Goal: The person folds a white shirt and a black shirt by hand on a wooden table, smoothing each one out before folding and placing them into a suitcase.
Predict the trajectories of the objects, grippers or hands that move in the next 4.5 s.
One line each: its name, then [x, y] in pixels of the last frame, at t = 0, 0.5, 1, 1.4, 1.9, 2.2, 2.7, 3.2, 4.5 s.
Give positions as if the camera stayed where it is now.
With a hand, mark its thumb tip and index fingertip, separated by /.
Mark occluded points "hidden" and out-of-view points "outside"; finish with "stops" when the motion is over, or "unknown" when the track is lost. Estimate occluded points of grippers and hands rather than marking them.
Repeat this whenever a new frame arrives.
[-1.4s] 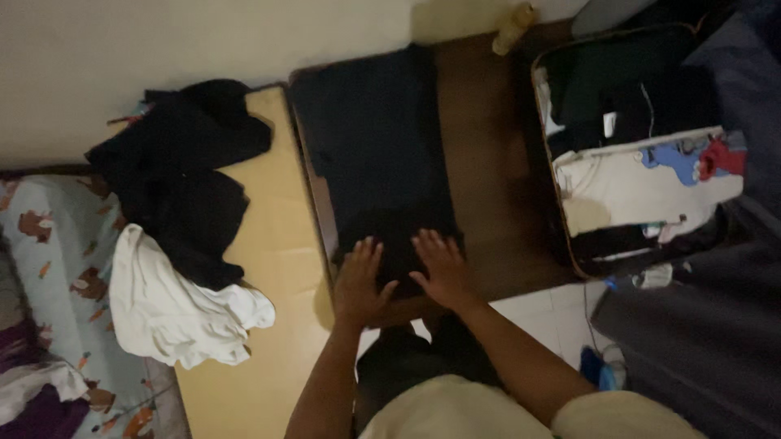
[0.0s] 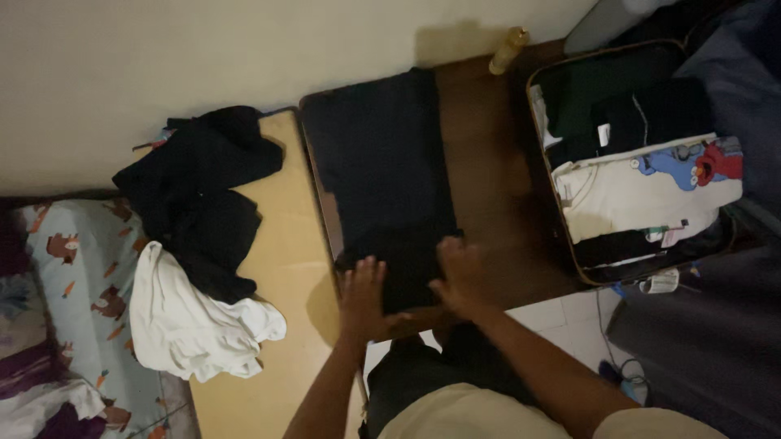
black shirt with white lettering: [384, 190] [384, 192] [396, 211] [392, 203] [390, 203] [392, 205] [391, 207] [391, 206] [385, 220]
left hand: [413, 313]/[376, 258] [380, 317]/[392, 285] [378, 308]/[384, 294] [372, 259]/[367, 242] [402, 288]/[376, 254] [423, 286]/[416, 255] [379, 274]/[351, 253] [387, 295]/[397, 268] [387, 263]/[353, 240]
right hand: [432, 276]/[446, 237] [453, 298]/[426, 280] [478, 281]/[475, 275] [453, 229]/[456, 219] [446, 272]/[447, 240] [419, 281]/[419, 249] [443, 262]/[447, 234] [456, 272]/[439, 257] [414, 253]/[429, 217]

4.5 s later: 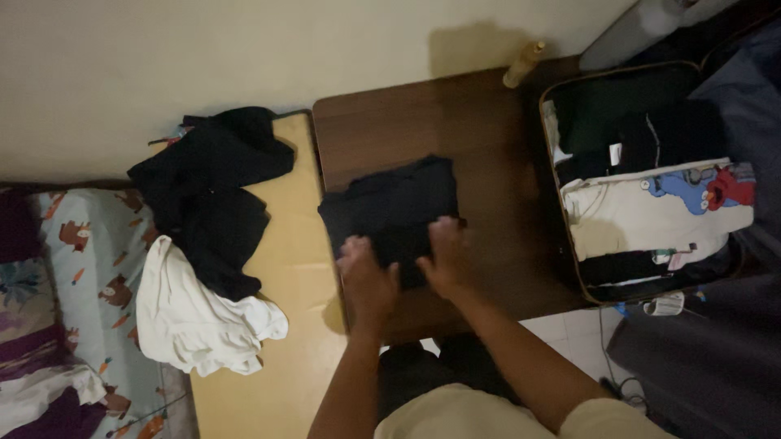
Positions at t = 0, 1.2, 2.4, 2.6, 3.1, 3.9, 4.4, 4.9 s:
black shirt with white lettering: [394, 224] [400, 241] [421, 249] [423, 260] [423, 260] [431, 257] [447, 283] [600, 189]
left hand: [394, 267]/[362, 243] [366, 303]/[389, 270] [389, 256]/[366, 233] [417, 262]/[402, 234] [405, 270]/[391, 242] [407, 272]/[394, 245] [417, 286]/[401, 270] [548, 189]/[527, 167]
right hand: [421, 258]/[438, 224] [461, 274]/[445, 264] [453, 239]/[459, 213] [425, 264]/[426, 235] [415, 273]/[415, 245] [462, 259]/[466, 231] [474, 268]/[480, 238] [651, 175]/[660, 136]

